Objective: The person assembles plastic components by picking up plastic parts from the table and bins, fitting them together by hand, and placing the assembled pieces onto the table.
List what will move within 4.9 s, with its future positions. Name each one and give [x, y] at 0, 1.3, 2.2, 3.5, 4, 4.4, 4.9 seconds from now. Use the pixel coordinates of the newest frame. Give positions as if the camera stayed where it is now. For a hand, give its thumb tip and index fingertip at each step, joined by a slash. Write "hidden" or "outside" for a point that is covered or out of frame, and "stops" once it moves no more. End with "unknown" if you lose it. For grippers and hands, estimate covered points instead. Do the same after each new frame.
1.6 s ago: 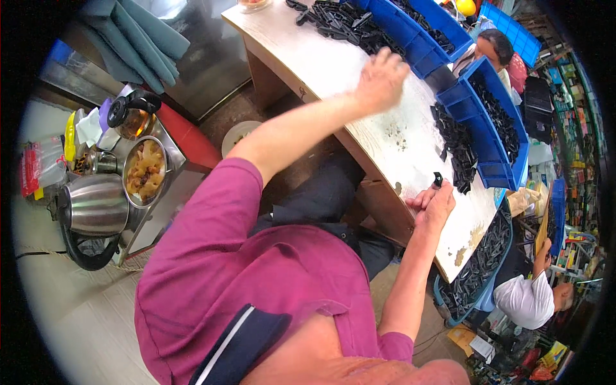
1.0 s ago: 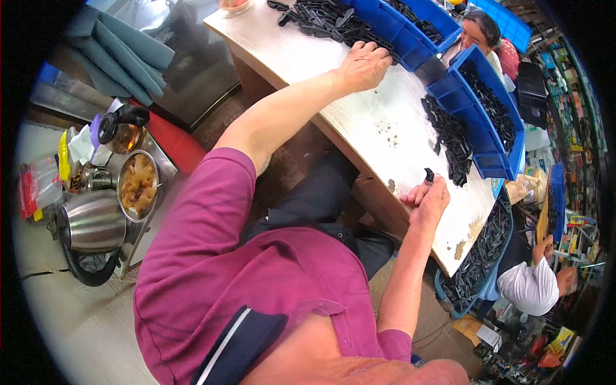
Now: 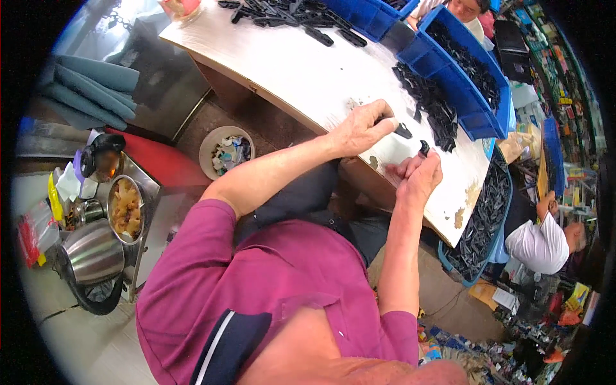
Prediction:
black plastic clip body: [397, 128] [472, 174] [476, 193] stops
small black plastic lever: hidden hidden [426, 141] [419, 150] stops
left hand: [392, 122]/[389, 119] [412, 118]/[417, 115] [421, 138]/[432, 130] [346, 57]/[336, 42] [315, 43]/[318, 38] [318, 43]/[315, 37] [328, 46]/[320, 45]
right hand: [432, 150]/[418, 155] [482, 183]/[471, 180] [428, 138]/[423, 146] [431, 148]/[414, 158] [429, 147]/[414, 156] [429, 149]/[414, 160] [431, 152]/[416, 161]

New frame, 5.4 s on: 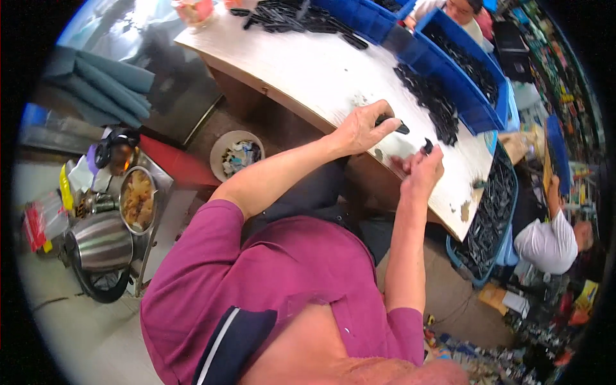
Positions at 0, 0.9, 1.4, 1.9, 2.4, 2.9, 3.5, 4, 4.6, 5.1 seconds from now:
black plastic clip body: [395, 125] [421, 153] [484, 180] [471, 167] stops
black plastic clip body: [354, 40] [354, 40] [354, 40] [354, 40] [354, 40] [354, 40] [364, 46] [369, 46] [392, 101] [411, 134]
small black plastic lever: hidden hidden hidden [399, 74] [406, 112] [413, 131] [421, 138] stops
left hand: [396, 121]/[388, 118] [419, 132]/[418, 132] [395, 81]/[398, 82] [393, 79]/[394, 78] [403, 109]/[405, 101] [416, 126]/[418, 122] [357, 54]/[366, 47] [363, 52]/[368, 44] [393, 101]/[387, 99] [409, 123]/[402, 129]
right hand: [437, 147]/[421, 152] [438, 152]/[423, 156] [495, 188]/[482, 187] [469, 166]/[459, 166] [427, 126]/[413, 134] [422, 128]/[406, 139] [430, 138]/[416, 146] stops

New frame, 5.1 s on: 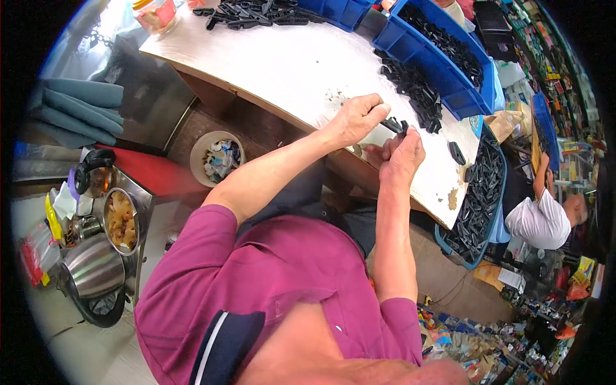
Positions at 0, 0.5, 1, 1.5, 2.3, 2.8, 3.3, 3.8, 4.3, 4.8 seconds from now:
black plastic clip body: [391, 124] [393, 131] [398, 133] [455, 149] [462, 165] stops
black plastic clip body: hidden hidden hidden hidden hidden hidden [321, 57] [303, 44] [324, 64] [347, 94]
left hand: [388, 110]/[381, 117] [390, 114]/[381, 121] [397, 110]/[392, 113] [380, 68]/[379, 69] [402, 117]/[400, 106] [292, 19]/[294, 16] [318, 57]/[324, 51] [305, 57]/[303, 40] [320, 64]/[319, 59] [340, 91]/[342, 83]
right hand: [414, 128]/[399, 133] [413, 132]/[400, 135] [412, 131]/[399, 137] [464, 153]/[451, 152] [423, 124]/[408, 139] [422, 128]/[411, 143] [419, 128]/[410, 142] [421, 132]/[411, 145] [422, 131]/[409, 141] [421, 132]/[408, 140]

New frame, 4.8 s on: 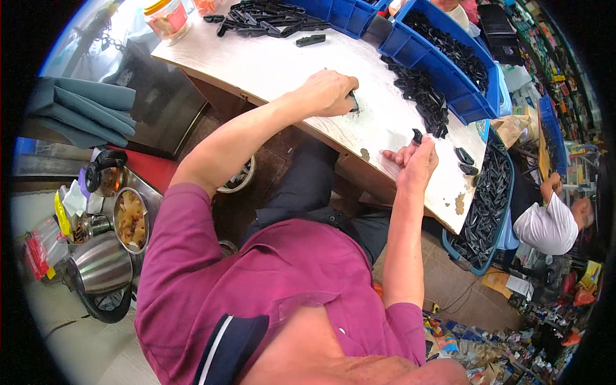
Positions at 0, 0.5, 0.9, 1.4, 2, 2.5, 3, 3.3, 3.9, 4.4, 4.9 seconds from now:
black plastic clip body: [464, 156] [464, 156] [464, 156] [464, 156] [464, 156] [465, 155] [476, 172] stops
black plastic clip body: [353, 100] [373, 112] [403, 135] [411, 145] hidden hidden hidden hidden hidden hidden hidden
left hand: [346, 97]/[348, 89] [378, 117]/[371, 106] [401, 126]/[397, 130] [411, 128]/[408, 132] [411, 145]/[411, 142] [415, 148]/[419, 136] [414, 129]/[415, 127] [413, 124]/[415, 116] [417, 126]/[416, 119] [422, 130]/[427, 124] [429, 139]/[435, 129]
right hand: [426, 136]/[413, 145] [426, 137]/[411, 142] [423, 138]/[410, 142] [423, 141]/[413, 151] [503, 179]/[491, 179] [461, 154]/[470, 154] [483, 170]/[483, 177] [456, 147]/[454, 153] [432, 124]/[432, 135] [430, 125]/[425, 130] [442, 130]/[429, 130]

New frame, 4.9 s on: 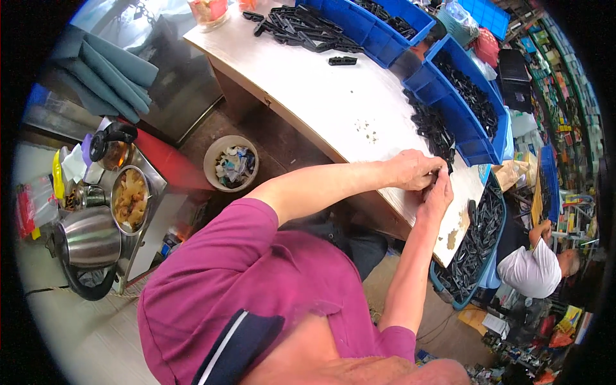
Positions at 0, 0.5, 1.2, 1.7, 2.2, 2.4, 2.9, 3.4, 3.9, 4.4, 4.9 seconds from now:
black plastic clip body: [343, 61] [343, 61] [344, 64] [355, 84] [416, 167] [414, 165] [418, 169] [421, 173] hidden hidden hidden
black plastic clip body: hidden hidden hidden hidden hidden hidden hidden hidden [363, 65] [369, 86] [363, 85]
black plastic clip body: hidden hidden hidden hidden hidden hidden hidden hidden [330, 49] [346, 55] [346, 57]
small black plastic lever: [435, 173] [428, 163] [426, 165] [426, 167] [425, 168] [420, 166] [425, 168] hidden hidden hidden hidden
left hand: [434, 175]/[441, 166] [428, 169]/[430, 159] [354, 80]/[349, 70] [352, 88]/[348, 83] [413, 157]/[407, 159] [413, 156]/[406, 159] [414, 154]/[407, 159] [412, 142]/[405, 133] [356, 65]/[361, 60] [370, 87]/[370, 75] [416, 173]/[418, 156]
right hand: [446, 168]/[435, 166] [438, 164]/[423, 163] [435, 167]/[422, 172] [434, 168]/[421, 172] [435, 167]/[422, 170] [428, 168]/[416, 170] [431, 173]/[419, 174] [437, 176]/[424, 180] [474, 200]/[471, 199] [432, 173]/[439, 171] [429, 170]/[426, 173]

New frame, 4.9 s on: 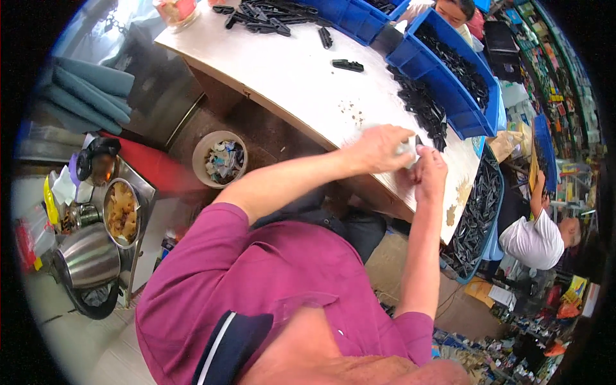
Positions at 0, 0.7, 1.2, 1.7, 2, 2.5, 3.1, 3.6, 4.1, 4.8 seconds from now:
black plastic clip body: [347, 65] [354, 68] [367, 74] [412, 153] [413, 158] [432, 161] hidden hidden hidden hidden
black plastic clip body: [325, 38] [325, 38] [325, 38] [325, 38] [325, 38] [325, 38] [352, 47] [377, 85] [380, 89] [360, 92]
small black plastic lever: [419, 143] [413, 151] [420, 152] [421, 154] [419, 157] hidden hidden hidden hidden hidden
small black plastic lever: hidden hidden hidden hidden hidden hidden hidden [443, 146] [442, 160] [409, 150]
left hand: [411, 152]/[411, 134] [361, 78]/[357, 63] [358, 82]/[355, 72] [404, 144]/[398, 143] [406, 144]/[399, 149] [381, 96]/[377, 86] [339, 49]/[343, 40] [364, 80]/[369, 74] [383, 93]/[391, 82] [406, 140]/[401, 137]
right hand: [424, 148]/[421, 151] [424, 147]/[412, 156] [428, 150]/[418, 160] [431, 156]/[416, 156] [429, 158]/[416, 161] [446, 165]/[434, 166] [449, 155]/[450, 161] [438, 148]/[441, 152] [446, 159]/[442, 166] [415, 143]/[409, 150]

